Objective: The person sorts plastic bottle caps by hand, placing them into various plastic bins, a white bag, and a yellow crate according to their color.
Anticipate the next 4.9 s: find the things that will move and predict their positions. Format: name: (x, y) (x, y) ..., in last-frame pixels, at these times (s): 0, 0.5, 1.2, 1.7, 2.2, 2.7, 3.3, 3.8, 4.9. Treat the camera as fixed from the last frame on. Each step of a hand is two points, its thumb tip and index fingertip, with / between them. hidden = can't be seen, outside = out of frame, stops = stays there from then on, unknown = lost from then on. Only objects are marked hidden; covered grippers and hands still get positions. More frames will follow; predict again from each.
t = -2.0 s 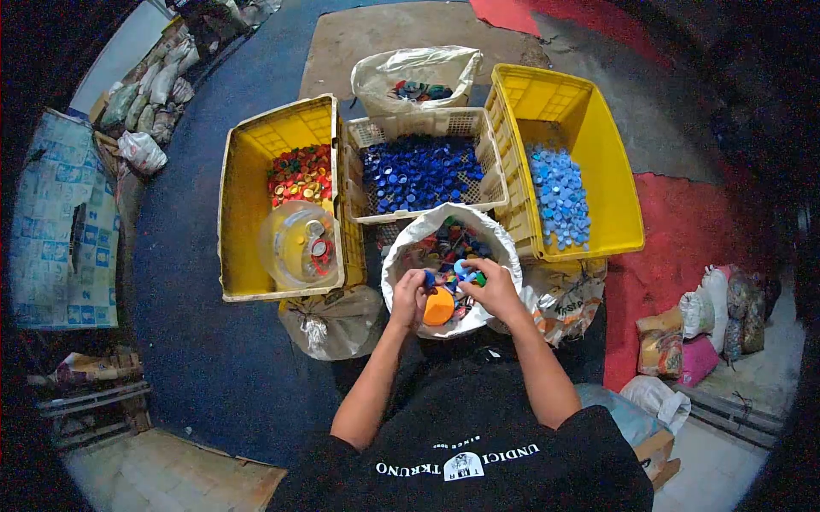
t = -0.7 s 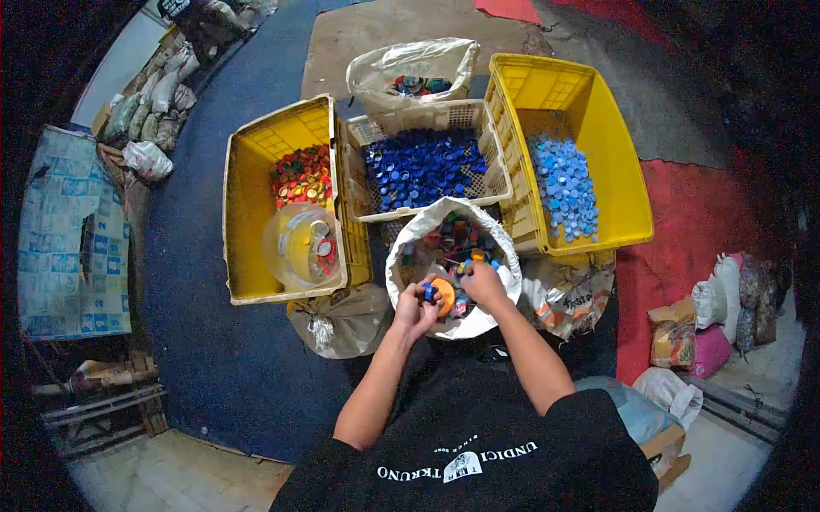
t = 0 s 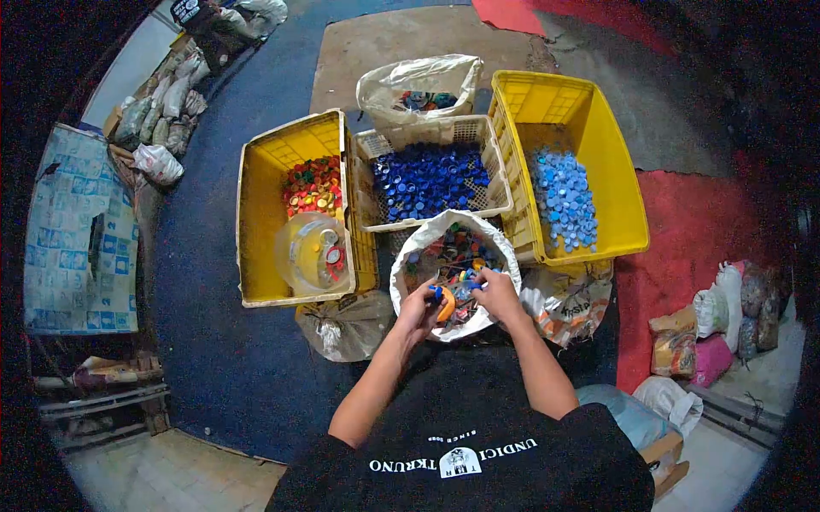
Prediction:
large orange lid: (445, 305) (445, 305) (445, 305) (433, 297) (434, 298) (435, 320) (434, 310) (433, 302) (428, 305)
handful of dark blue caps: (436, 294) (424, 277) hidden hidden hidden hidden hidden hidden hidden
left hand: (430, 284)/(436, 279) (430, 274)/(430, 264) (370, 207)/(381, 205) (444, 306)/(441, 296) (449, 324)/(447, 319) (457, 298)/(466, 287) (449, 311)/(459, 306) (440, 301)/(439, 284) (362, 291)/(379, 292)
right hand: (480, 285)/(480, 281) (467, 269)/(465, 275) (481, 200)/(481, 202) (478, 268)/(477, 257) (469, 274)/(477, 263) (448, 321)/(452, 320) (476, 276)/(479, 271) (469, 260)/(472, 255) (471, 269)/(477, 257)

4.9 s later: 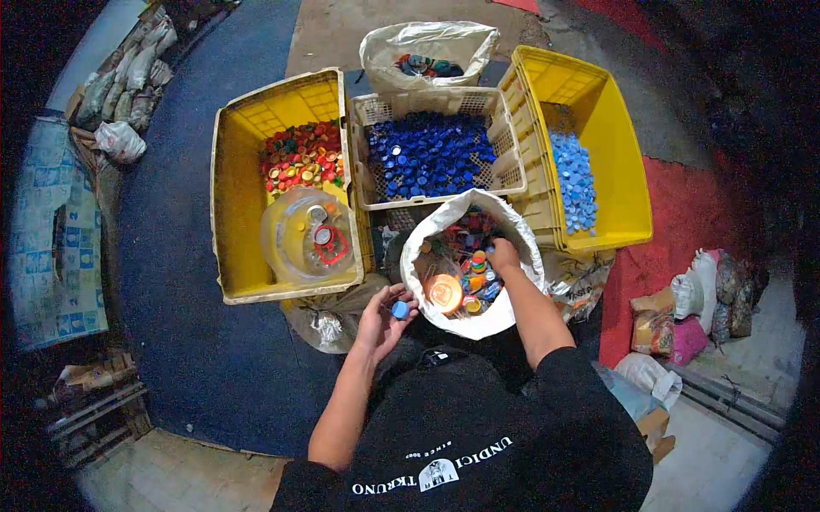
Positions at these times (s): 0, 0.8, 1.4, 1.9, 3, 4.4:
handful of light blue caps: (400, 310) (447, 294) (419, 363) (464, 325) hidden hidden
left hand: (385, 287)/(403, 287) (442, 274)/(454, 275) (404, 354)/(413, 350) (450, 310)/(465, 301) (578, 204)/(567, 203) (431, 307)/(403, 288)
right hand: (486, 253)/(491, 240) (511, 270)/(514, 249) (477, 281)/(471, 271) (501, 268)/(499, 258) (621, 260)/(613, 242) (441, 281)/(446, 261)

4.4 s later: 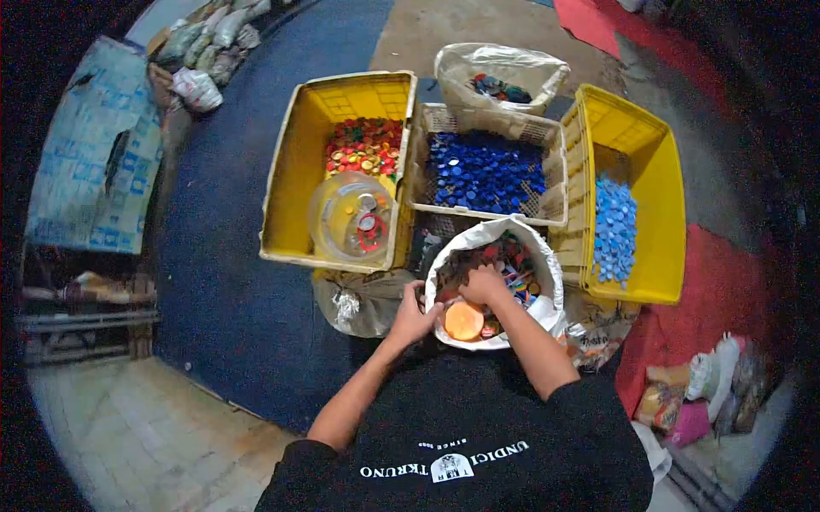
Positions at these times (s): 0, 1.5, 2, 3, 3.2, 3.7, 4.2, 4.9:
handful of yellow caps: hidden (493, 251) (495, 287) (417, 296) (424, 301) (435, 324) (466, 325) (497, 321)
left hand: (442, 307)/(422, 283) (424, 281)/(417, 262) (494, 295)/(491, 279) (425, 304)/(421, 291) (432, 308)/(427, 294) (446, 328)/(441, 317) (480, 315)/(485, 322) (519, 310)/(508, 317)
right hand: (461, 289)/(472, 273) (494, 259)/(500, 243) (496, 306)/(505, 282) (508, 240)/(511, 239) (502, 239)/(510, 234) (497, 238)/(511, 221) (510, 291)/(507, 269) (527, 326)/(529, 299)

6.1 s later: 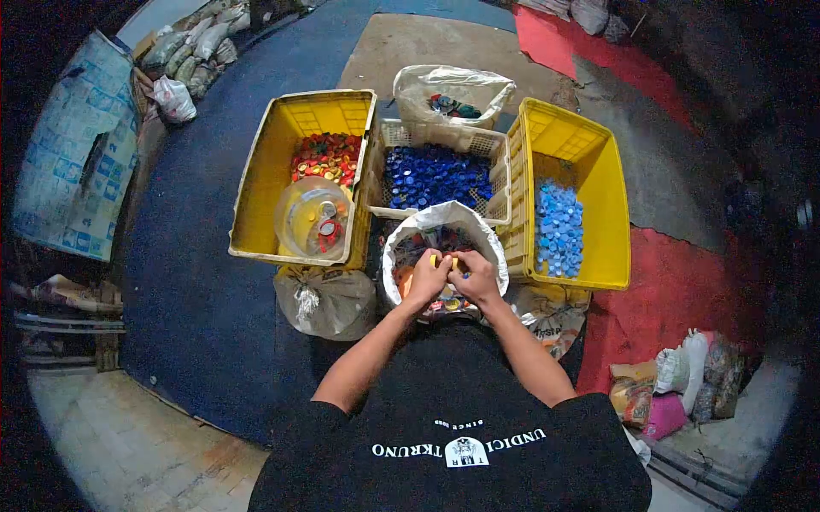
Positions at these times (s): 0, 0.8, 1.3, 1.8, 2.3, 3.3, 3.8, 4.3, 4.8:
handful of yellow caps: (434, 261) (426, 257) (429, 273) (379, 285) (376, 256) hidden hidden hidden hidden
left hand: (450, 257)/(441, 261) (434, 254)/(426, 249) (418, 251)/(437, 264) (377, 270)/(385, 269) (364, 237)/(386, 242) (360, 222)/(357, 219) (387, 292)/(377, 265) (379, 299)/(373, 272) (377, 277)/(368, 254)
right hand: (452, 271)/(457, 254) (480, 253)/(469, 249) (433, 280)/(436, 258) (436, 261)/(439, 258) (430, 249)/(437, 248) (453, 230)/(458, 221) (423, 323)/(424, 324) (415, 283)/(419, 266) (450, 254)/(452, 250)

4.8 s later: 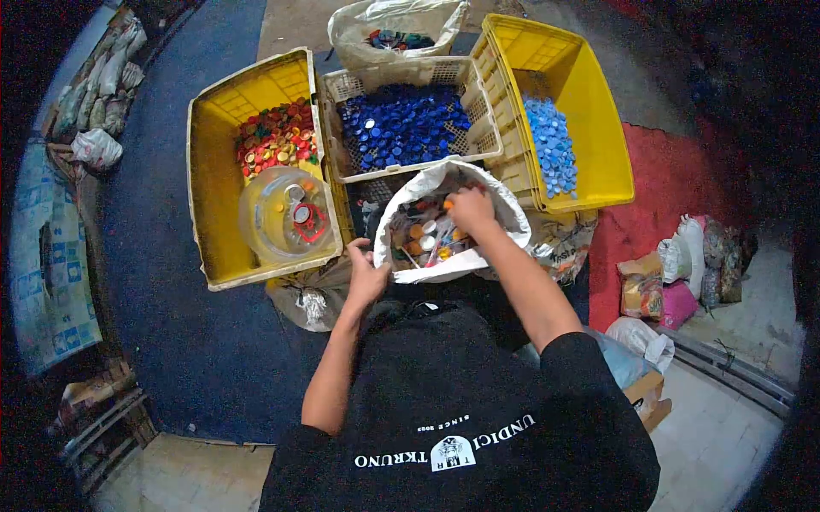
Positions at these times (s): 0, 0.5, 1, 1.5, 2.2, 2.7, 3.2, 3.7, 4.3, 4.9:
dark blue cap: hidden hidden hidden hidden hidden (371, 265) (385, 279) (391, 246) (456, 249) (549, 258)
dark blue cap: hidden hidden hidden hidden hidden hidden hidden (484, 224) (491, 242) (553, 249)
left hand: (387, 263)/(367, 240) (398, 279)/(377, 247) (393, 285)/(375, 251) (421, 255)/(417, 251) (414, 266)/(418, 257) (381, 273)/(366, 256) (393, 285)/(382, 270) (396, 254)/(389, 243) (465, 261)/(451, 239) (438, 212)/(436, 208)
right hand: (455, 208)/(454, 203) (415, 265)/(410, 252) (452, 222)/(444, 215) (441, 282)/(443, 274) (480, 256)/(486, 230) (422, 258)/(422, 255) (425, 258)/(427, 254) (478, 229)/(486, 222) (499, 235)/(484, 228) (565, 236)/(541, 236)

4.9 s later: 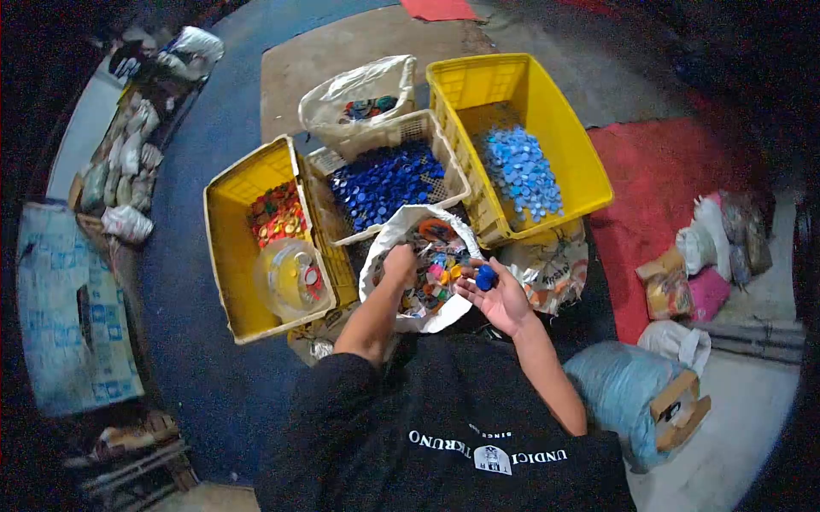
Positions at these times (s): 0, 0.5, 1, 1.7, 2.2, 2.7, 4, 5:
dark blue cap: (487, 273) (499, 296) hidden hidden hidden hidden hidden hidden
small bunch of yellow caps: hidden hidden hidden hidden hidden (454, 275) (491, 277) (391, 341)
left hand: (411, 259)/(410, 256) (422, 261)/(414, 258) (357, 208)/(376, 215) (387, 305)/(357, 313) (400, 329)/(370, 312) (438, 287)/(431, 278) (446, 283)/(445, 281) (366, 331)/(388, 317)
right hand: (495, 258)/(473, 263) (506, 276)/(487, 276) (448, 182)/(442, 193) (443, 271)/(440, 259) (457, 278)/(461, 273) (455, 282)/(463, 269) (491, 283)/(491, 267) (455, 271)/(455, 270)

